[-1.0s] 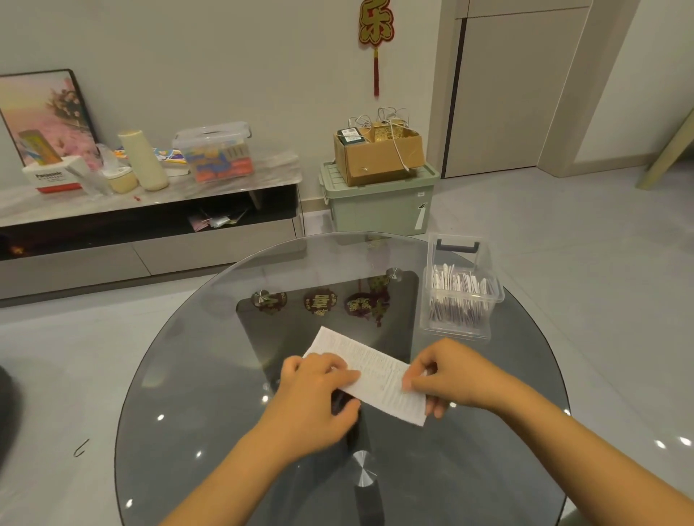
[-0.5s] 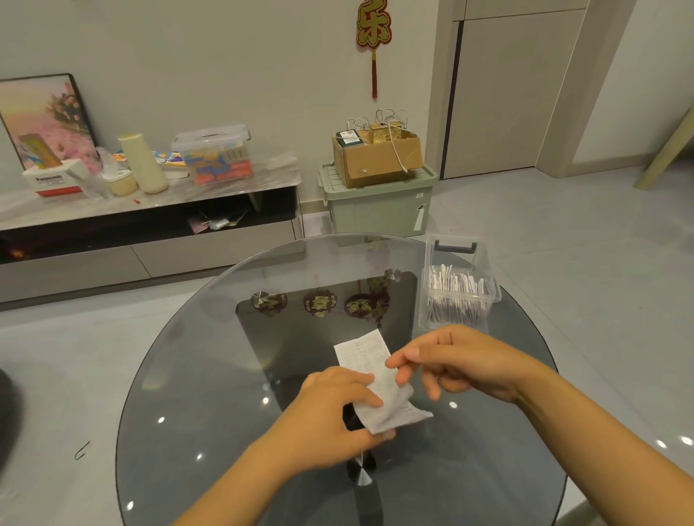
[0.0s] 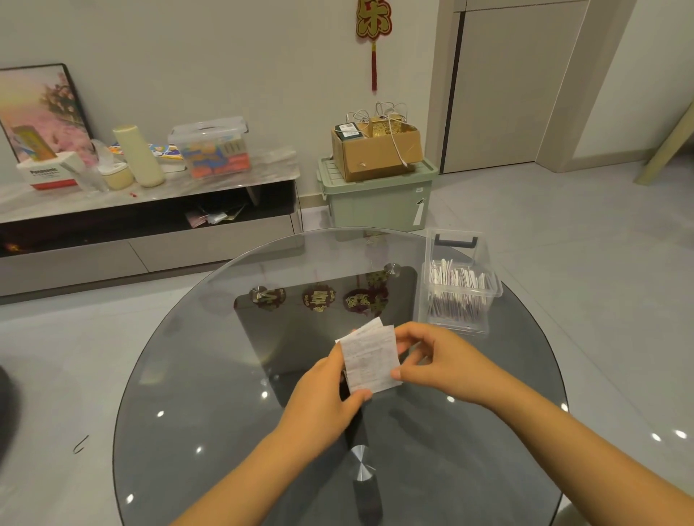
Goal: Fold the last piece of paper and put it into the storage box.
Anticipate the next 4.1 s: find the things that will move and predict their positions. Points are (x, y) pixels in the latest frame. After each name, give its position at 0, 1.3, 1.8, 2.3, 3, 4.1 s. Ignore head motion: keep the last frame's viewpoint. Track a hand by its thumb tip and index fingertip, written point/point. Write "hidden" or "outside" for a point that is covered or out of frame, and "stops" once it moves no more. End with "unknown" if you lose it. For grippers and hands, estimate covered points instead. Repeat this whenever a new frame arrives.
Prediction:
white sheet of paper: (370, 357) (371, 366) (364, 369) (427, 305) (480, 243) hidden
clear plastic storage box of folded papers: (459, 282) (459, 282) (459, 282) (459, 282) (444, 292) (421, 314)
left hand: (372, 388)/(364, 329) (360, 370)/(366, 354) (370, 378)/(369, 366) (414, 295)/(425, 302) (429, 288)/(443, 289) (471, 351)/(462, 308)
right hand: (391, 372)/(380, 343) (376, 362)/(362, 342) (382, 393)/(401, 400) (431, 305)/(431, 312) (499, 248)/(487, 252) (474, 296)/(466, 285)

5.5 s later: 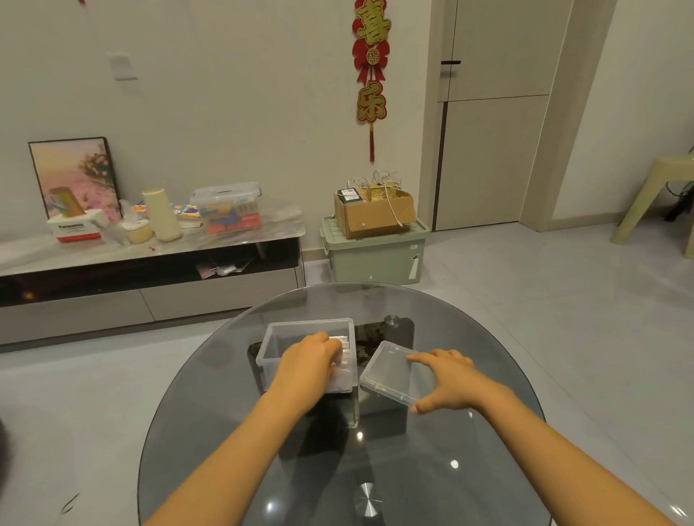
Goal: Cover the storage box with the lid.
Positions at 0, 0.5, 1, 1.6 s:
clear plastic storage box of folded papers: (310, 358) (322, 366) (314, 365) (317, 358)
clear plastic lid: (399, 374) (362, 323) (315, 341) (318, 337)
left hand: (331, 354)/(341, 350) (311, 323)/(304, 312) (269, 337)/(276, 340) (278, 337)/(262, 330)
right hand: (410, 408)/(409, 351) (365, 352)/(369, 299) (327, 366)/(304, 322) (327, 363)/(311, 322)

